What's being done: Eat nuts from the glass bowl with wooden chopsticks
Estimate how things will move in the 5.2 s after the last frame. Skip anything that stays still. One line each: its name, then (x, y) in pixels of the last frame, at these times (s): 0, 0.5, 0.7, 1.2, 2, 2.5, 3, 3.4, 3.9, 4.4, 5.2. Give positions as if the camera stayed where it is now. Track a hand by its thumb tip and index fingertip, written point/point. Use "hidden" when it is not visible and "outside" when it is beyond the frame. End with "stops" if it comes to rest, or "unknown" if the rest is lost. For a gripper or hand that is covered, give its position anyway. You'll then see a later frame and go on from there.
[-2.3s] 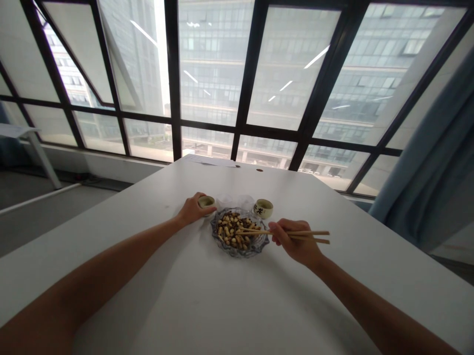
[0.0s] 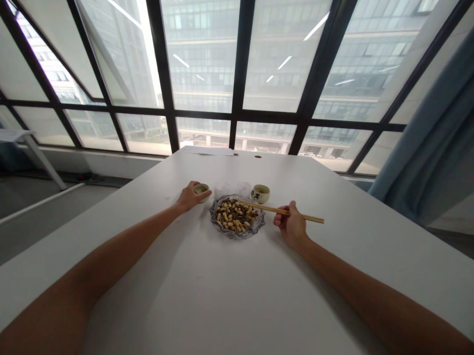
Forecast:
pair of wooden chopsticks: (282, 211) (286, 213) (287, 213) (286, 210) (286, 193) (269, 183) (279, 203) (288, 208) (287, 210) (286, 210) (277, 211)
left hand: (210, 191)/(200, 184) (226, 188)/(220, 175) (225, 191)/(224, 175) (220, 192)/(225, 175) (223, 190)/(224, 177) (211, 188)/(207, 178) (207, 192)/(197, 182) (208, 195)/(199, 184) (208, 199)/(200, 185) stops
right hand: (293, 195)/(282, 209) (293, 201)/(277, 210) (294, 200)/(278, 210) (296, 199)/(279, 208) (296, 179)/(278, 190) (267, 169)/(259, 183) (269, 195)/(267, 203) (294, 194)/(283, 206) (297, 198)/(284, 208) (295, 197)/(283, 209) (279, 200)/(271, 209)

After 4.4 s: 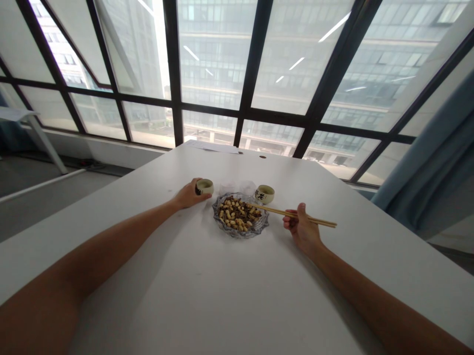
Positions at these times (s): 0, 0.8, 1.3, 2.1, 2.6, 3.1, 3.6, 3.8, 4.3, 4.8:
pair of wooden chopsticks: (290, 214) (282, 214) (287, 216) (287, 215) (288, 216) (289, 218) (290, 211) (294, 211) (296, 208) (302, 205)
left hand: (211, 195)/(204, 181) (212, 196)/(205, 180) (211, 199)/(206, 179) (210, 198)/(205, 180) (210, 194)/(201, 181) (210, 194)/(201, 180) (210, 194)/(202, 181) (211, 194)/(202, 180) (210, 193)/(200, 179) (248, 190)/(244, 172)
right hand: (302, 202)/(287, 212) (285, 203)/(275, 211) (294, 204)/(282, 213) (298, 204)/(282, 213) (297, 204)/(282, 213) (295, 206)/(281, 215) (291, 198)/(281, 209) (293, 196)/(283, 209) (297, 193)/(287, 207) (315, 194)/(298, 203)

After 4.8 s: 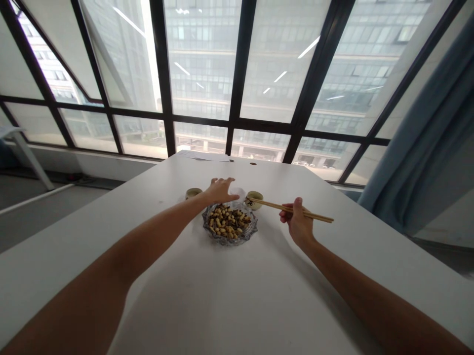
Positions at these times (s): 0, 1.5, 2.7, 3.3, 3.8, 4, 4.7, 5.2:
pair of wooden chopsticks: (288, 209) (262, 212) (271, 208) (277, 203) (270, 207) stops
left hand: (237, 197)/(233, 180) (222, 191)/(219, 181) (204, 198)/(195, 187) (204, 198)/(195, 187) (204, 199)/(195, 187) (204, 199)/(195, 188) stops
right hand: (298, 198)/(284, 207) (257, 195)/(256, 215) (260, 192)/(263, 210) (265, 190)/(265, 206) (258, 196)/(260, 210) (262, 191)/(263, 205) (259, 193)/(262, 207) (263, 191)/(264, 205)

